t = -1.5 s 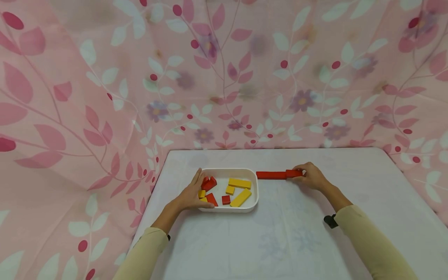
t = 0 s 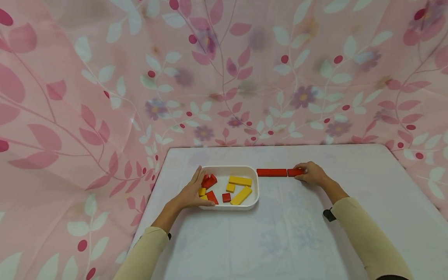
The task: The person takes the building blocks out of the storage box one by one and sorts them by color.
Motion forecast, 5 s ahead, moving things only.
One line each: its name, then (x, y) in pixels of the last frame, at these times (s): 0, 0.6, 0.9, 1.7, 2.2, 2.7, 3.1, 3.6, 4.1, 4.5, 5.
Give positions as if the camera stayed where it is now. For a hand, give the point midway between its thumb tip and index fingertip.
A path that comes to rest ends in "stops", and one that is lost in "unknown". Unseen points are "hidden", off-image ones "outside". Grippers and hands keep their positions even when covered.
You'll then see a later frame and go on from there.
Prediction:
right hand: (294, 174) (293, 174) (293, 174) (292, 174) (292, 174) (292, 174) (292, 174) (292, 174) (292, 172) (295, 169) (279, 161)

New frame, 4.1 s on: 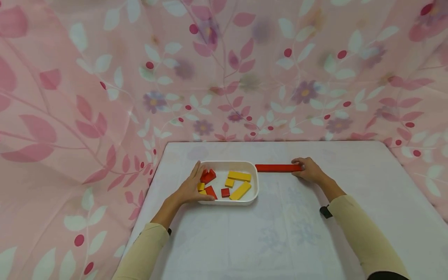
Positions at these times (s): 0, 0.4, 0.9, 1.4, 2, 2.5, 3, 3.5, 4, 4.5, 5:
thick red rectangular block: (209, 177) (209, 177) (209, 177) (209, 177) (209, 177) (209, 177) (208, 178) (209, 181) (213, 177) (220, 175) (223, 172)
right hand: (291, 169) (295, 166) (279, 157) (240, 166) (217, 176) (212, 178) (205, 176) (209, 183) (210, 176) (215, 177) (218, 173)

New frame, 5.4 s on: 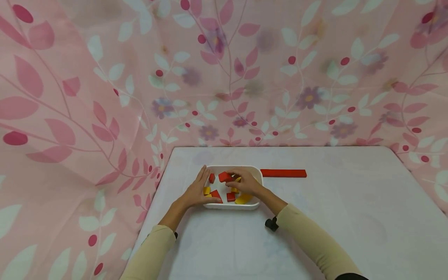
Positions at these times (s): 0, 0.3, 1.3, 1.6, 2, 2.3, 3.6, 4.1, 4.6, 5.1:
thick red rectangular block: (225, 177) (230, 175) (276, 166) (293, 167) (303, 167) (308, 167) (315, 172) stops
right hand: (223, 180) (227, 177) (273, 169) (290, 169) (301, 170) (306, 170) (313, 173) stops

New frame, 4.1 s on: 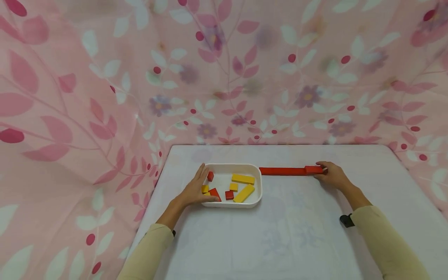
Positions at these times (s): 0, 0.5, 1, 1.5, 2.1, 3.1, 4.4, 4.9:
right hand: (315, 171) (314, 172) (314, 172) (313, 171) (313, 171) (307, 160) (250, 169) (232, 173)

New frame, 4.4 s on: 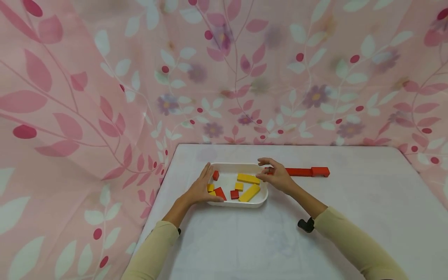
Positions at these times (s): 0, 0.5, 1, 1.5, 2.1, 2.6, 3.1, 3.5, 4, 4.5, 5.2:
red rectangular block: (221, 194) (221, 194) (221, 194) (221, 194) (221, 193) (224, 192) (223, 191) (222, 189) (223, 186) (225, 180) (237, 179)
right hand: (256, 169) (237, 172) (222, 178) (220, 193) (219, 194) (218, 195) (220, 194) (220, 189) (221, 188) (222, 183) (235, 182)

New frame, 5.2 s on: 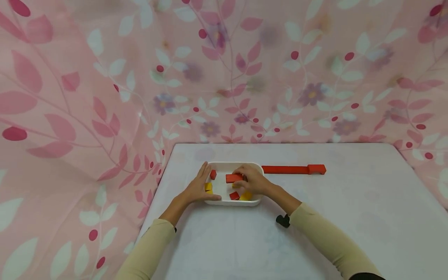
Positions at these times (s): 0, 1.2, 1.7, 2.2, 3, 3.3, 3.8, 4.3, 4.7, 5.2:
red rectangular block: (234, 178) (289, 172) (312, 169) (331, 169) stops
right hand: (232, 181) (287, 175) (311, 171) (330, 173) (335, 172) (332, 172) stops

